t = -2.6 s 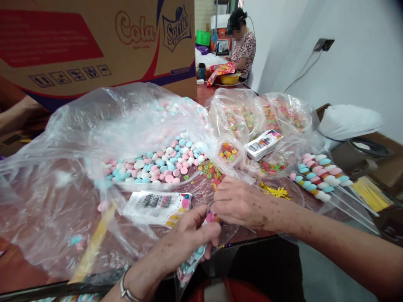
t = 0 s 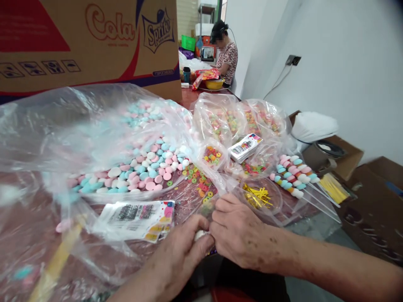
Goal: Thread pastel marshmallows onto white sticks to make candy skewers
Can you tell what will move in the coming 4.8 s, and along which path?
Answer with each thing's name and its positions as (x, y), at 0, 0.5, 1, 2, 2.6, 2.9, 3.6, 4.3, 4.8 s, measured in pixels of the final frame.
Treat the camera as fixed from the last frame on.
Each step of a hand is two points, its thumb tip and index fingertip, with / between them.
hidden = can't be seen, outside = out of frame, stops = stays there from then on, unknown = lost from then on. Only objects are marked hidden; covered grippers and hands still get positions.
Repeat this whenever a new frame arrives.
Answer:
marshmallow skewer in printed wrapper: (203, 237) (195, 216) (192, 218) (197, 243) (174, 269) (172, 270) (180, 238) (188, 208) hidden
gold twist tie: hidden hidden (261, 184) (195, 212) hidden hidden hidden hidden hidden
left hand: (213, 240)/(211, 250) (194, 213)/(193, 227) (197, 213)/(192, 224) (206, 212)/(202, 217) (204, 265)/(209, 270) (201, 263)/(209, 264) (204, 223)/(211, 227) (165, 213)/(189, 239) unknown
right hand: (212, 239)/(218, 241) (264, 191)/(264, 195) (268, 189)/(263, 189) (211, 212)/(213, 227) (209, 258)/(206, 256) (207, 255)/(201, 251) (212, 217)/(201, 223) (201, 209)/(199, 219) (200, 242)/(207, 256)

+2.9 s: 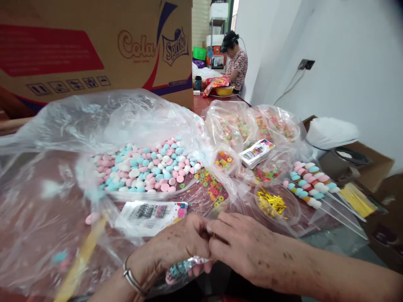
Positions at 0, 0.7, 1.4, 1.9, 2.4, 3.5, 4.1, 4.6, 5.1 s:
marshmallow skewer in printed wrapper: (187, 267) (195, 236) (204, 208) hidden hidden hidden hidden hidden hidden
printed clear candy wrapper: hidden hidden hidden (150, 224) (150, 224) (200, 222) (207, 225) (212, 222) (206, 220)
left hand: (214, 263)/(222, 265) (216, 225)/(223, 229) (184, 211)/(205, 236) unknown
right hand: (220, 256)/(213, 251) (224, 219)/(213, 225) (215, 210)/(212, 220) (213, 243)/(219, 257) (227, 235)/(230, 250) (211, 217)/(206, 220) (214, 216)/(217, 227) (234, 204)/(236, 216) (326, 210)/(327, 215)

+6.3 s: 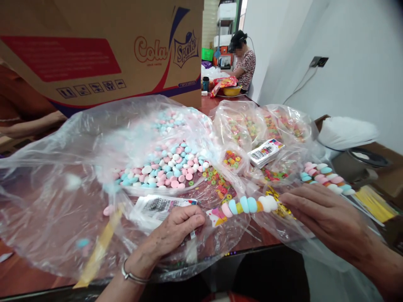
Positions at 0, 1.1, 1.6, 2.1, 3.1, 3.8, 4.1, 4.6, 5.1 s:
printed clear candy wrapper: (211, 219) (210, 216) (187, 204) (190, 205) (199, 218) (202, 209) (204, 209) (206, 215) (205, 216)
pastel marshmallow skewer: (250, 206) (246, 208) (240, 200) (221, 201) (216, 207) (221, 207) (230, 199) (242, 192) (237, 197)
left hand: (205, 216)/(201, 236) (204, 212)/(200, 233) (189, 201)/(185, 222) (191, 202)/(193, 215) (205, 206)/(208, 213) (198, 212)/(201, 224) (195, 213)/(196, 224) (201, 219)/(196, 230) (201, 218)/(199, 235)
right hand: (292, 206)/(280, 203) (288, 208)/(277, 205) (270, 198)/(266, 199) (236, 192)/(240, 199) (230, 202)/(233, 211) (238, 201)/(240, 209) (255, 192)/(258, 201) (272, 194)/(266, 193) (270, 194)/(261, 192)

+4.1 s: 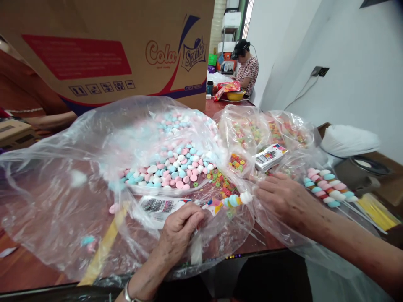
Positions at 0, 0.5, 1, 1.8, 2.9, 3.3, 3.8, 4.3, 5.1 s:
printed clear candy wrapper: (210, 210) (213, 216) (213, 216) (213, 218) (212, 218) (215, 223) (216, 226) (215, 222) (216, 229)
pastel marshmallow skewer: (236, 200) (249, 194) (244, 199) (242, 205) (245, 200) (247, 204) (244, 205) (240, 210) (231, 220)
left hand: (202, 213)/(202, 224) (208, 219)/(203, 231) (209, 218)/(206, 235) (206, 216)/(203, 235) (212, 221)/(208, 230) (213, 229)/(211, 237) (213, 231)/(210, 240) (214, 228)/(208, 238) (226, 241)/(222, 237)
right hand: (262, 194)/(264, 204) (279, 196)/(273, 196) (278, 196)/(269, 195) (274, 200)/(265, 202) (276, 194)/(271, 201) (277, 194)/(269, 197) (273, 194)/(267, 198) (271, 197)/(264, 201) (257, 208)/(254, 216)

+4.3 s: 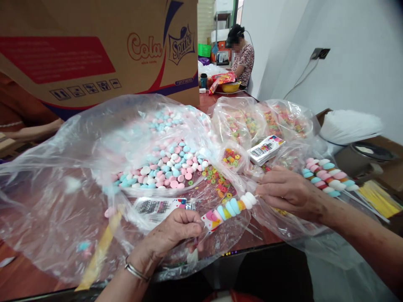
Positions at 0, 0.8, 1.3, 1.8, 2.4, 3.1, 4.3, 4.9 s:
printed clear candy wrapper: (207, 222) (209, 229) (209, 223) (212, 239) (204, 226) (204, 243) (217, 248) (205, 245)
pastel marshmallow skewer: (233, 208) (224, 219) (221, 219) (218, 222) (208, 223) (205, 239) (218, 241) (207, 240)
left hand: (205, 229)/(200, 239) (219, 241)/(215, 236) (223, 233)/(221, 220) (235, 228)/(233, 213) (224, 249)/(221, 230) (215, 201)/(220, 212) (225, 212)/(229, 214) (228, 214)/(225, 230)
right hand: (264, 193)/(258, 198) (249, 206)/(247, 214) (246, 213)/(255, 225) (230, 206)/(233, 211) (227, 208)/(232, 214) (220, 193)/(206, 176) (224, 217)/(218, 209) (231, 204)/(231, 211)

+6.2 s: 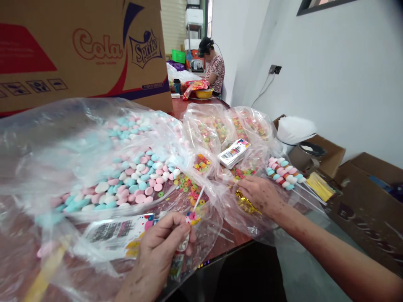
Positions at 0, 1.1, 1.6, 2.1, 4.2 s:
printed clear candy wrapper: (179, 254) (172, 264) (178, 261) (160, 285) hidden
pastel marshmallow skewer: (181, 247) (174, 256) (179, 254) (162, 282) hidden
left hand: (192, 222)/(190, 235) (180, 220)/(177, 225) (186, 219)/(184, 224) (198, 260)/(197, 263) unknown
right hand: (242, 186)/(240, 191) (188, 222)/(183, 223) (192, 221)/(193, 234) (191, 260)/(187, 256) (223, 206)/(225, 215)

